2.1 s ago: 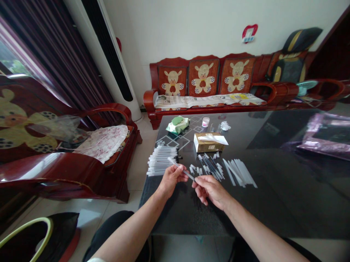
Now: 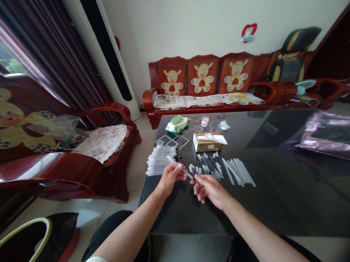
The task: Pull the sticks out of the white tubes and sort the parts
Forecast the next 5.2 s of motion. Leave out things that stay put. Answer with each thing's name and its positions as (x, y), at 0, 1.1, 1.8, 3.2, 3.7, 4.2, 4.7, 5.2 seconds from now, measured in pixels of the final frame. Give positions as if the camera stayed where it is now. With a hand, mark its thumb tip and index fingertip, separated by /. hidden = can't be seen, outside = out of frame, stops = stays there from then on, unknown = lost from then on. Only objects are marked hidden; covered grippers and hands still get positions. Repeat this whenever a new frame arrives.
translucent white pen tube: (180, 168) (180, 168) (166, 159) (190, 174) (192, 175) (217, 165) (233, 165) hidden
thin dark pen refill stick: (193, 179) (212, 166) hidden hidden hidden hidden hidden hidden
left hand: (182, 165)/(185, 169) (181, 165)/(184, 167) (168, 156)/(169, 158) (187, 168)/(190, 170) (184, 165)/(186, 166) (182, 167)/(184, 167) (185, 171)/(187, 170) (185, 170)/(187, 170)
right hand: (196, 176)/(193, 184) (213, 169)/(215, 176) (227, 171)/(228, 175) (192, 178)/(194, 186) (194, 180)/(195, 190) (217, 168)/(217, 171) (234, 164)/(237, 168) (227, 164)/(228, 168)

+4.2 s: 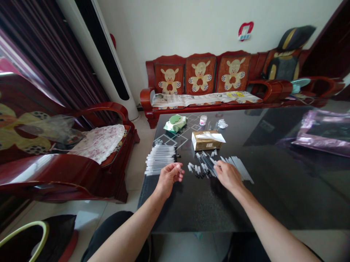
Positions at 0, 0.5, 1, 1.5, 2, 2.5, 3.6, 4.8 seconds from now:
translucent white pen tube: (215, 163) (231, 162) hidden hidden hidden hidden hidden hidden
translucent white pen tube: hidden hidden hidden hidden hidden hidden (165, 189) (180, 169)
left hand: (181, 166)/(183, 166) (184, 170)/(186, 169) (184, 169)/(186, 169) (194, 178)/(194, 177) (162, 158)/(164, 154) (167, 165)/(168, 163) (169, 193)/(170, 187) (182, 165)/(185, 169)
right hand: (215, 166)/(216, 169) (233, 162)/(235, 166) (225, 162)/(226, 166) (192, 183)/(193, 190) (204, 167)/(206, 171) (202, 174)/(203, 178) (198, 178)/(199, 182) (195, 175)/(191, 186)

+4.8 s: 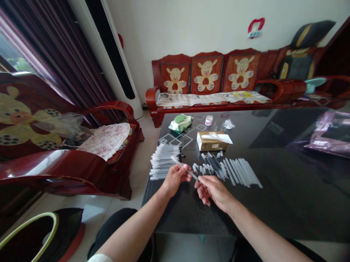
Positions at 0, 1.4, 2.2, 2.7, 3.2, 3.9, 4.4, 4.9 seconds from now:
translucent white pen tube: (185, 169) (185, 168) (180, 165) (184, 168) (185, 169) (185, 168) (192, 175) (194, 176)
thin dark pen refill stick: hidden hidden (195, 175) (199, 180) (198, 182) (216, 167) hidden hidden
left hand: (187, 165)/(191, 170) (187, 164)/(190, 169) (182, 161)/(184, 165) (186, 165)/(189, 169) (188, 166)/(192, 172) (189, 166)/(192, 171) (186, 163)/(190, 163) (190, 166)/(194, 172)
right hand: (200, 176)/(197, 187) (200, 177)/(197, 185) (209, 173)/(210, 179) (216, 174)/(219, 178) (200, 185)/(201, 191) (217, 169)/(220, 175) (199, 183)/(197, 190) (197, 177)/(197, 188)

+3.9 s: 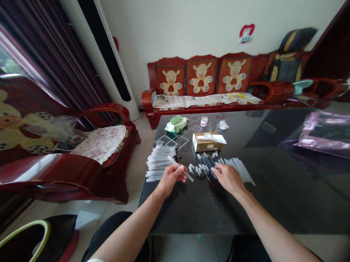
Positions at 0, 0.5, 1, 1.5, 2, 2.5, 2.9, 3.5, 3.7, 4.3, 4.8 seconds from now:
translucent white pen tube: (180, 169) (187, 175) (189, 176) (192, 179) (199, 188) (190, 176) (190, 176) (190, 176) (192, 179) (236, 163) hidden
left hand: (184, 167)/(188, 171) (181, 164)/(185, 164) (185, 167)/(190, 172) (186, 168)/(191, 173) (187, 168)/(191, 173) (185, 166)/(189, 171) (186, 166)/(190, 171) (180, 163)/(185, 168) (175, 159)/(179, 163) (182, 167)/(184, 168) (192, 174)/(190, 178)
right hand: (212, 169)/(215, 175) (194, 183)/(192, 190) (192, 178)/(193, 188) (194, 179)/(190, 191) (195, 178)/(188, 191) (191, 180)/(193, 188) (192, 179)/(194, 188) (193, 181)/(195, 192) (193, 182)/(196, 190) (237, 165)/(239, 169) (191, 185)/(193, 188)

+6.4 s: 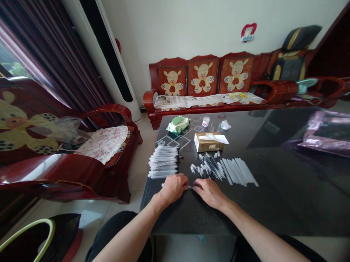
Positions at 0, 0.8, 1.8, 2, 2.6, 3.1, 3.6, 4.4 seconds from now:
translucent white pen tube: (179, 186) (182, 169) stops
left hand: (186, 188)/(187, 187) (183, 166)/(186, 170) stops
right hand: (195, 187)/(195, 191) (199, 175)/(195, 186) (197, 176)/(194, 185) (195, 181)/(196, 185) (197, 176)/(194, 186) (197, 177)/(194, 186) (203, 177)/(205, 178) (215, 177)/(217, 178)

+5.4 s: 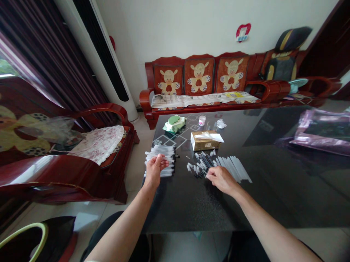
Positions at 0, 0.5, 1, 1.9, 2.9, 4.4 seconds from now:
translucent white pen tube: (159, 157) (180, 169) (189, 179) stops
left hand: (162, 154)/(164, 157) (181, 167)/(184, 168) (179, 164)/(182, 165) (184, 168)/(184, 172) (186, 170)/(190, 173) (170, 159)/(174, 161)
right hand: (208, 175)/(210, 181) (201, 171)/(202, 180) (191, 181)/(190, 189) (191, 179)/(187, 190) (191, 178)/(187, 189) (191, 181)/(195, 189)

